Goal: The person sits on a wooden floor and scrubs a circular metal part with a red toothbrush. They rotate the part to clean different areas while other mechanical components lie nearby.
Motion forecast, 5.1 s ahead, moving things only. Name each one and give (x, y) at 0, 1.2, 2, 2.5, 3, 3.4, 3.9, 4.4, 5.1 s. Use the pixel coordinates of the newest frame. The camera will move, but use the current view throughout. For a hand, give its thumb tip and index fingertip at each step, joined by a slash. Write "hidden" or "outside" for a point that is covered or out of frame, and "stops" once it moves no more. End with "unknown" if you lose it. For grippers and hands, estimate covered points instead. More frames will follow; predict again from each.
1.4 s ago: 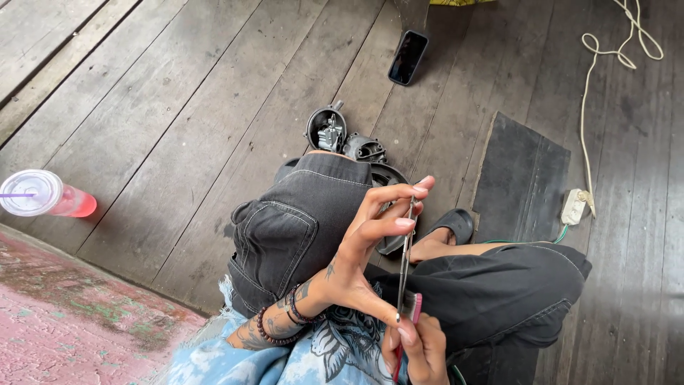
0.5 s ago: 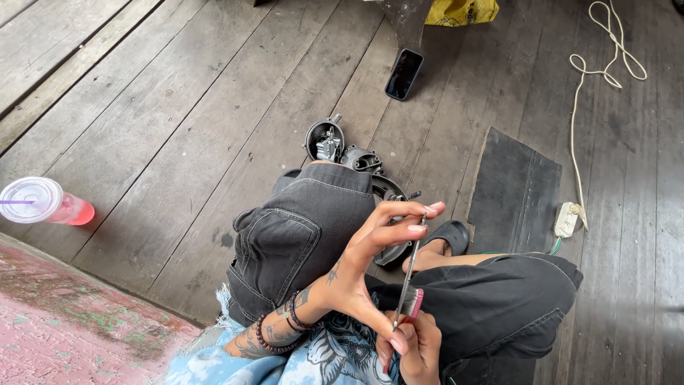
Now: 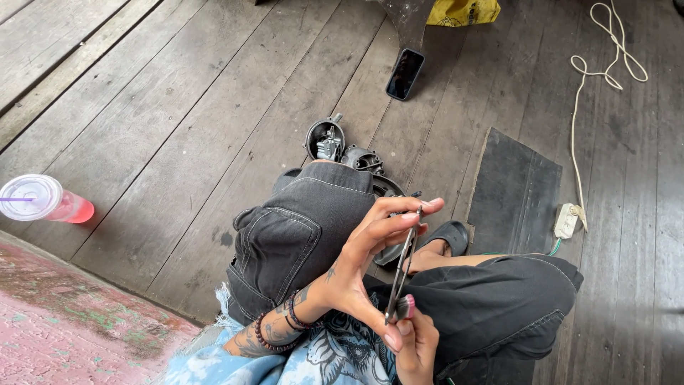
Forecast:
circular metal ring plate: (403, 266) (397, 264) (410, 266) (405, 268) (407, 271) (403, 275) (400, 275) (402, 275) (382, 271)
red toothbrush: (406, 315) (406, 303) (421, 296) (418, 297) (414, 303) (426, 290) (424, 294) (423, 295) (424, 307)
left hand: (400, 349)/(420, 223) (378, 346)/(420, 213) (393, 354)/(428, 217) (387, 352)/(425, 218) (388, 355)/(426, 225) (379, 357)/(424, 224) (373, 358)/(424, 225) (376, 356)/(426, 221) (343, 315)/(424, 226)
right hand: (401, 319)/(385, 323) (402, 302)/(388, 308) (415, 297)/(403, 299) (411, 299)/(399, 301) (411, 303)/(398, 304) (418, 290)/(403, 296) (414, 296)/(401, 301) (416, 295)/(402, 300) (433, 306)/(401, 303)

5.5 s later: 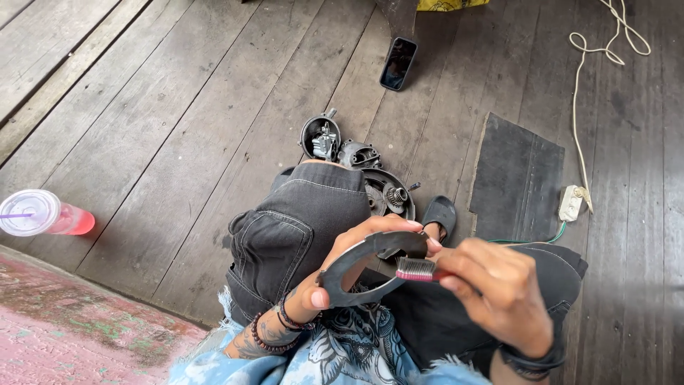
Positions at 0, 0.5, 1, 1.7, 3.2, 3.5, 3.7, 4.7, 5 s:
circular metal ring plate: (372, 268) (374, 265) (402, 259) (414, 260) (398, 269) (396, 266) (389, 261) (397, 260) (398, 255)
red toothbrush: (449, 275) (496, 233) (542, 184) (541, 208) (463, 225) (412, 274) (397, 288) (427, 235) (431, 269)
left hand: (324, 305)/(417, 226) (333, 308)/(417, 220) (367, 304)/(436, 242) (394, 275)/(447, 232) (400, 350)/(409, 206) (398, 343)/(411, 202) (391, 344)/(403, 200) (407, 324)/(406, 188) (416, 313)/(400, 183)
right hand: (439, 279)/(440, 271) (475, 251)/(469, 237) (475, 212)/(509, 183) (498, 260)/(503, 214) (457, 234)/(466, 219) (409, 275)/(408, 270) (394, 284)/(402, 272) (430, 243)/(429, 217) (419, 272)/(427, 228)

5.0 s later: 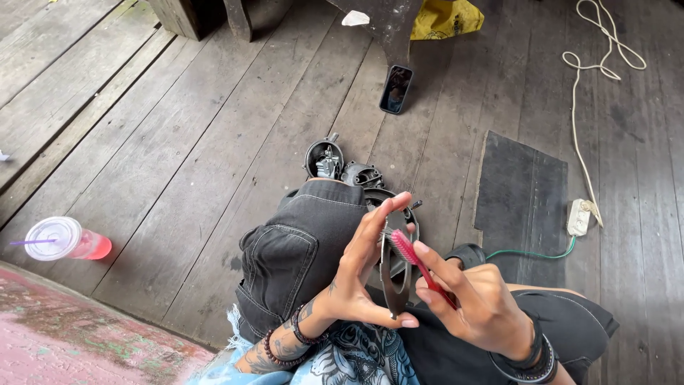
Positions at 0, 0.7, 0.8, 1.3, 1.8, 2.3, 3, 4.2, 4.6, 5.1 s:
red toothbrush: (432, 282) (427, 286) (433, 263) (431, 299) (441, 266) (439, 261) (432, 280) (437, 285) (432, 292) (439, 287)
left hand: (416, 324)/(393, 200) (408, 334)/(389, 204) (409, 336)/(391, 205) (399, 342)/(391, 201) (403, 344)/(395, 203) (394, 347)/(399, 205) (399, 342)/(396, 198) (399, 341)/(399, 202) (395, 340)/(395, 200) (417, 344)/(408, 206)
right hand: (421, 286)/(424, 242) (430, 304)/(414, 257) (432, 286)/(422, 241) (423, 304)/(406, 265) (429, 282)/(413, 243) (439, 278)/(425, 238) (420, 290)/(406, 261) (427, 288)/(415, 257) (424, 299)/(409, 267) (432, 293)/(416, 257)

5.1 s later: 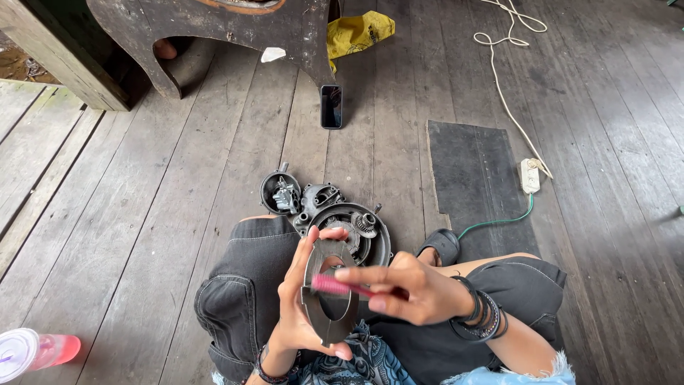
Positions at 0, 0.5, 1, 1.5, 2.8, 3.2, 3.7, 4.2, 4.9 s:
circular metal ring plate: (330, 292) (329, 291) (330, 292) (328, 297) (324, 292) (292, 302) (285, 308) (287, 316) (292, 326)
red toothbrush: (374, 293) (374, 282) (377, 268) (372, 293) (376, 260) (388, 279) (367, 218) (331, 194) (338, 200)
left hand: (355, 357)/(321, 228) (349, 356)/(320, 227) (350, 356)/(320, 226) (354, 363)/(319, 235) (335, 367)/(321, 233) (287, 372)/(299, 232) (270, 383)/(304, 244) outside/(317, 263) outside/(322, 273)
right hand: (371, 300)/(346, 272) (372, 294)/(347, 269) (376, 282)/(350, 255) (371, 301)/(349, 270) (378, 277)/(357, 236) (387, 291)/(372, 255) (359, 257)/(368, 237) (321, 272)/(333, 219) (323, 279)/(340, 229)

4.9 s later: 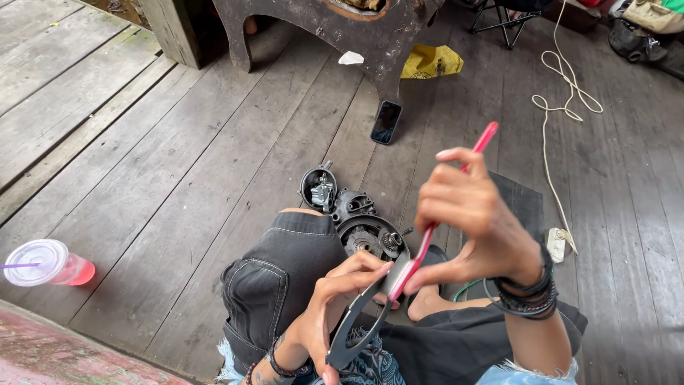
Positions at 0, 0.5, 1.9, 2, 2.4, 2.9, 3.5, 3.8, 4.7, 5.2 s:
circular metal ring plate: (360, 319) (371, 331) (393, 325) (392, 324) (386, 326) (348, 297) (343, 306) (327, 296) (339, 319) (318, 316)
red toothbrush: (439, 212) (449, 223) (450, 257) (457, 256) (465, 240) (421, 237) (395, 283) (412, 308) (403, 305) (406, 286)
left hand: (332, 379)/(394, 277) (347, 382)/(406, 282) (373, 383)/(419, 280) outside/(419, 283) (358, 380)/(420, 284) (323, 366)/(355, 235) (363, 373)/(330, 253) (347, 375)/(316, 239) (363, 362)/(332, 247) (344, 322)/(293, 240)
right hand: (398, 282)/(434, 240) (405, 298)/(442, 254) (394, 339)/(435, 289) (397, 340)/(438, 291) (403, 318)/(440, 273) (421, 240)/(420, 232) (390, 292)/(393, 291) (412, 319)/(410, 314) (400, 311)/(407, 312) (404, 291)/(406, 286)

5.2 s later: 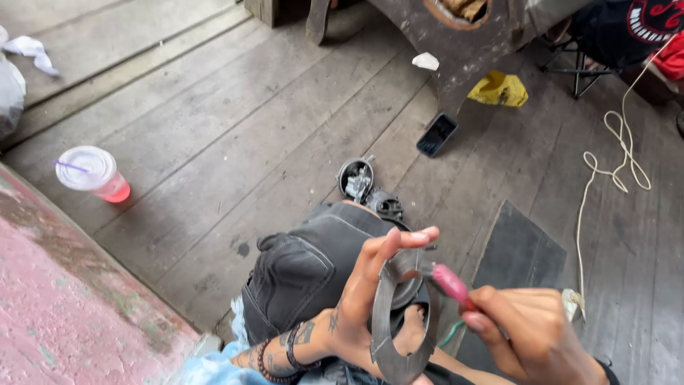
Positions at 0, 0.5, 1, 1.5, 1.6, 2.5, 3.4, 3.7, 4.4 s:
circular metal ring plate: (406, 317) (417, 324) (414, 329) (416, 319) (418, 318) (398, 319) (399, 329) (402, 330) (400, 319)
red toothbrush: (472, 308) (463, 311) (447, 352) (458, 335) (465, 328) (533, 295) (520, 282) stops
left hand: (426, 330)/(400, 231) outside/(423, 244) (425, 380)/(418, 259) outside/(415, 271) outside/(421, 269) (347, 358)/(448, 275) (335, 359)/(446, 308) (342, 371)/(454, 298) (336, 344)/(439, 307)
right hand: (470, 313)/(472, 308) (457, 313)/(458, 305) (444, 356)/(450, 345) (464, 336)/(446, 317) (469, 329)/(449, 308) (488, 329)/(506, 296) (451, 321)/(490, 294) (451, 322)/(489, 290) (466, 310)/(501, 286)

